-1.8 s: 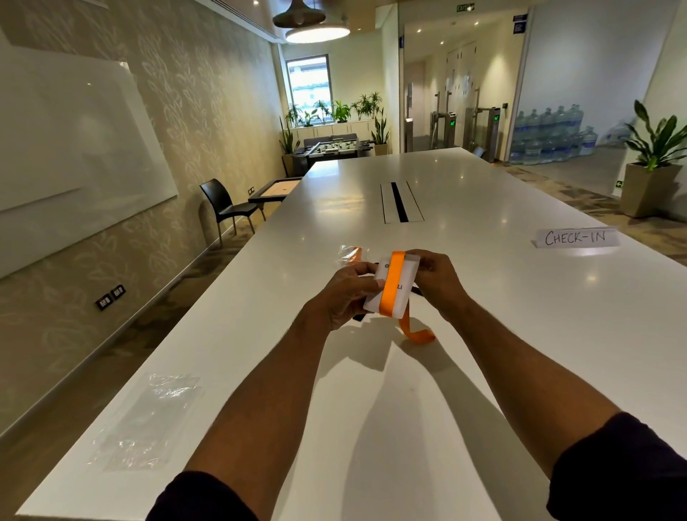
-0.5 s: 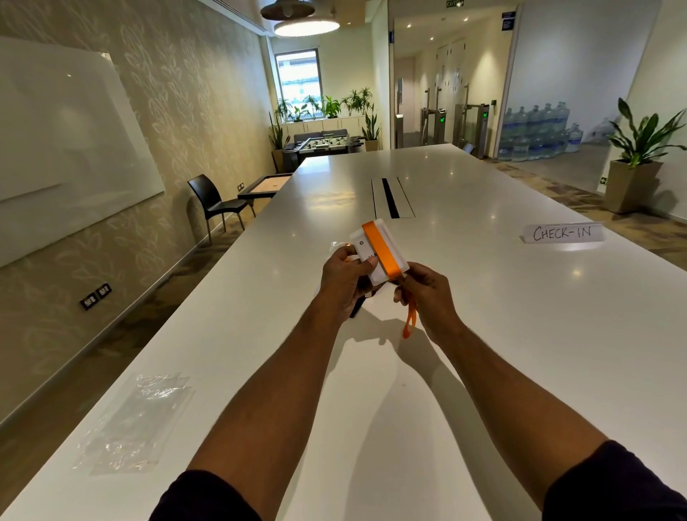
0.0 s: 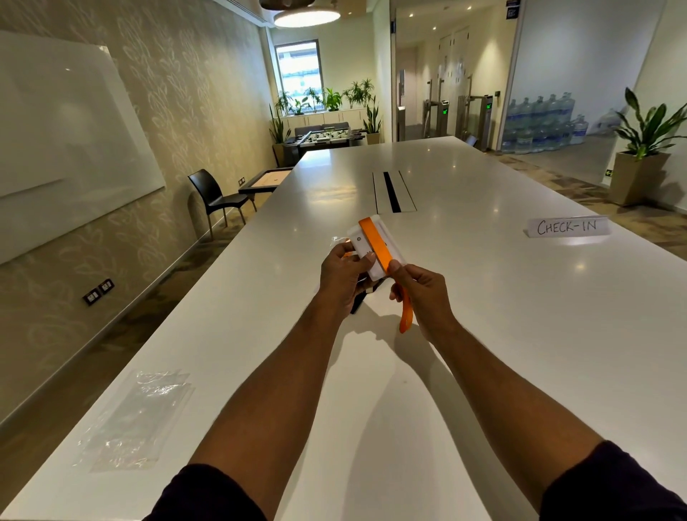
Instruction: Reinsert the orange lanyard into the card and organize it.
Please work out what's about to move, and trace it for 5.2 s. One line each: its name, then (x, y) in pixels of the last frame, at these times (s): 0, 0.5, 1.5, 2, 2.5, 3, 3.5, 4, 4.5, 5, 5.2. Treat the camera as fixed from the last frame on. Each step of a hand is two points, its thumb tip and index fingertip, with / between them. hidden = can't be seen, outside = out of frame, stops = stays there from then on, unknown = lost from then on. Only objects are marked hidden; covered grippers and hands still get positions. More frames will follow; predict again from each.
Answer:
card holder with orange lanyard: (376, 247) (387, 251) (371, 251) (361, 266) (377, 289) (380, 307) (382, 311) (366, 313) (357, 322) (356, 327) (355, 329)
left hand: (373, 259)/(362, 250) (383, 264)/(374, 255) (370, 259)/(352, 248) (361, 276)/(347, 264) (375, 290)/(367, 278) (374, 300)/(372, 291) (377, 304)/(374, 298) (354, 314)/(362, 300) (295, 314)/(292, 305) (185, 364)/(177, 371) (188, 368)/(184, 376)
right hand: (395, 267)/(386, 274) (415, 260)/(401, 263) (383, 288)/(379, 281) (376, 287)/(371, 281) (389, 257)/(380, 250) (386, 276)/(385, 273) (389, 278)/(394, 280) (380, 284)/(378, 291) (371, 306)/(376, 316) stops

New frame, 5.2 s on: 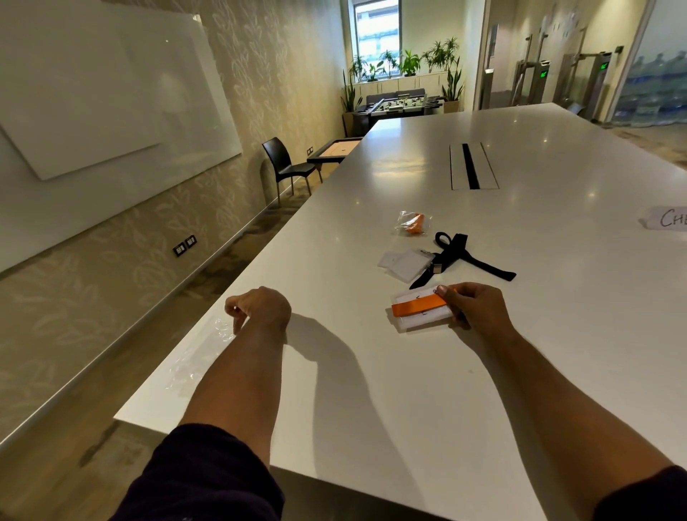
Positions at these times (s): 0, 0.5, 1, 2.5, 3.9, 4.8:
card holder with orange lanyard: (421, 307) (423, 308) (423, 309) (425, 306) (455, 285) (446, 284)
clear plastic pouch: (201, 357) (201, 357) (213, 347) (339, 318) (420, 312) (414, 312)
left hand: (259, 321)/(255, 327) (262, 324)/(262, 322) (265, 339)/(256, 338) (319, 288)/(317, 294) (418, 300)/(400, 308) (411, 312)/(412, 313)
right hand: (440, 287)/(442, 296) (442, 288)/(444, 296) (443, 288)/(444, 294) (447, 286)/(448, 291) (478, 278)/(482, 286) (463, 287)/(473, 287)

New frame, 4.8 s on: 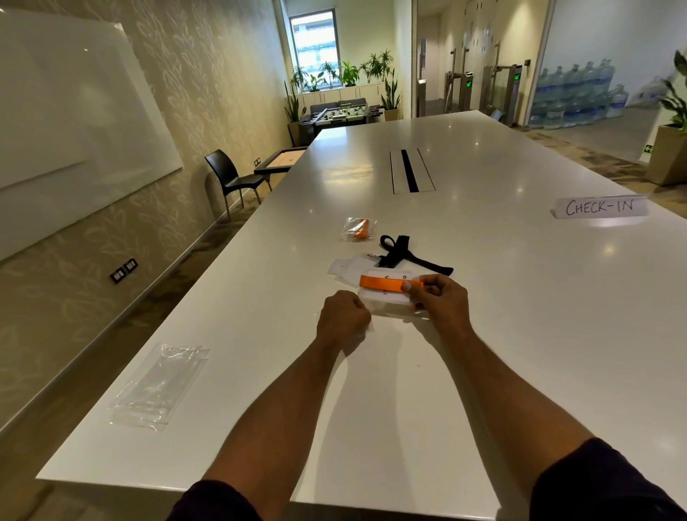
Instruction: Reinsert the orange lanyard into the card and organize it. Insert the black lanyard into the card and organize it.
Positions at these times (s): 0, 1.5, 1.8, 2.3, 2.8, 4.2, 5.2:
card holder with orange lanyard: (390, 286) (391, 284) (390, 283) (356, 262) (360, 240) (360, 209) (359, 217)
clear plastic pouch: (349, 319) (350, 282) (352, 271) (354, 262) (358, 240) (359, 211) (359, 218)
left hand: (360, 317)/(361, 317) (375, 281)/(374, 278) (391, 281)/(394, 278) (390, 268)/(389, 264) (390, 248)/(394, 248) (352, 218)/(345, 213) (357, 236)/(352, 233)
right hand: (405, 288)/(414, 286) (411, 287)/(411, 283) (404, 283)/(403, 280) (391, 275)/(390, 273) (392, 255)/(391, 256) (367, 220)/(370, 213) (366, 232)/(369, 221)

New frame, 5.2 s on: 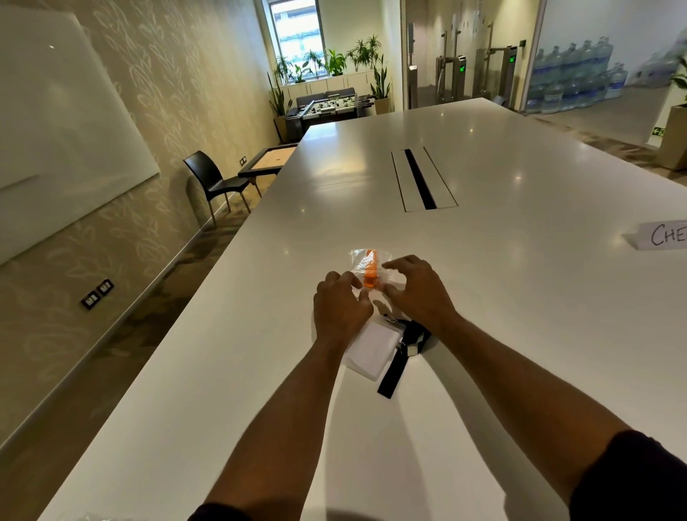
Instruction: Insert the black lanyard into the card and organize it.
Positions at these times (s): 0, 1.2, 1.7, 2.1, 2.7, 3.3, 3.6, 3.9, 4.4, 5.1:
card holder with orange lanyard: (370, 267) (385, 339) stops
clear plastic pouch: (370, 267) (384, 331) stops
card holder with black lanyard: (372, 348) (443, 267) (354, 224) (326, 269) (303, 309) (418, 418) (401, 450) (390, 457) (377, 441) (395, 349)
left hand: (368, 293)/(360, 287) (459, 281)/(433, 243) (356, 205)/(339, 186) (328, 257)/(310, 242) (309, 310)/(292, 292) (442, 444)/(433, 405) (439, 435)/(433, 450) (395, 445)/(399, 432) (368, 407)/(379, 395) (375, 344)/(363, 342)
right hand: (381, 288)/(384, 269) (404, 328)/(421, 278) (502, 296)/(493, 291) (532, 310)/(520, 310) (567, 363)/(559, 362) (444, 411)/(422, 343) (434, 416)/(417, 388) (431, 442)/(390, 394) (430, 414)/(440, 404) (424, 400)/(407, 384)

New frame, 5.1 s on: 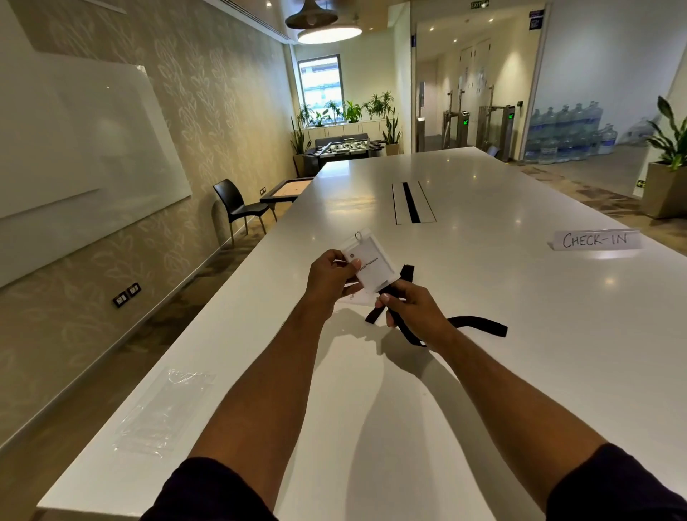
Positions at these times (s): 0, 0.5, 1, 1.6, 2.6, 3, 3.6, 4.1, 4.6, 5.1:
card holder with black lanyard: (369, 263) (360, 260) (356, 267) (365, 275) (378, 322) (383, 314) (391, 310) (384, 278) (377, 275) (377, 298)
left hand: (359, 264)/(353, 264) (349, 256)/(342, 251) (347, 261)/(340, 260) (354, 268)/(348, 272) (373, 311)/(372, 303) (375, 307)/(379, 300) (386, 299)/(383, 298) (377, 278)/(366, 269) (368, 273)/(357, 268) (374, 295)/(363, 287)
right hand: (384, 295)/(376, 287) (373, 304)/(374, 309) (370, 299)/(375, 325) (368, 306)/(372, 333) (430, 277)/(430, 277) (396, 317)/(387, 284) (413, 304)/(403, 306) (379, 316)/(377, 325) (381, 312)/(374, 341) (388, 294)/(378, 309)

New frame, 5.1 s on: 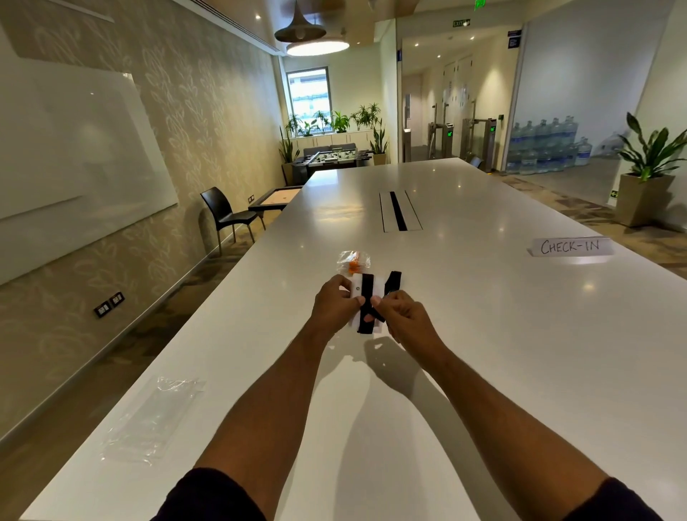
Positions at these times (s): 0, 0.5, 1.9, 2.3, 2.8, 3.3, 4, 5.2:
card holder with black lanyard: (366, 303) (375, 319) (364, 350) (365, 350) (365, 350) (388, 322) stops
clear plastic pouch: (152, 420) (152, 420) (174, 415) (177, 413) (204, 369) (340, 353) (359, 341) (347, 340)
left hand: (363, 300)/(352, 292) (372, 314)/(365, 305) (184, 413)/(180, 382) (170, 394)/(182, 381) (227, 338)/(231, 327) (346, 331)/(351, 320) (361, 356)/(363, 335) (348, 368)/(342, 346)
right hand: (376, 298)/(366, 313) (382, 313)/(375, 304) (377, 339)/(376, 329) (378, 339)/(378, 329) (379, 338)/(379, 328) (405, 320)/(408, 313) (411, 318)/(416, 310) (408, 322)/(411, 313)

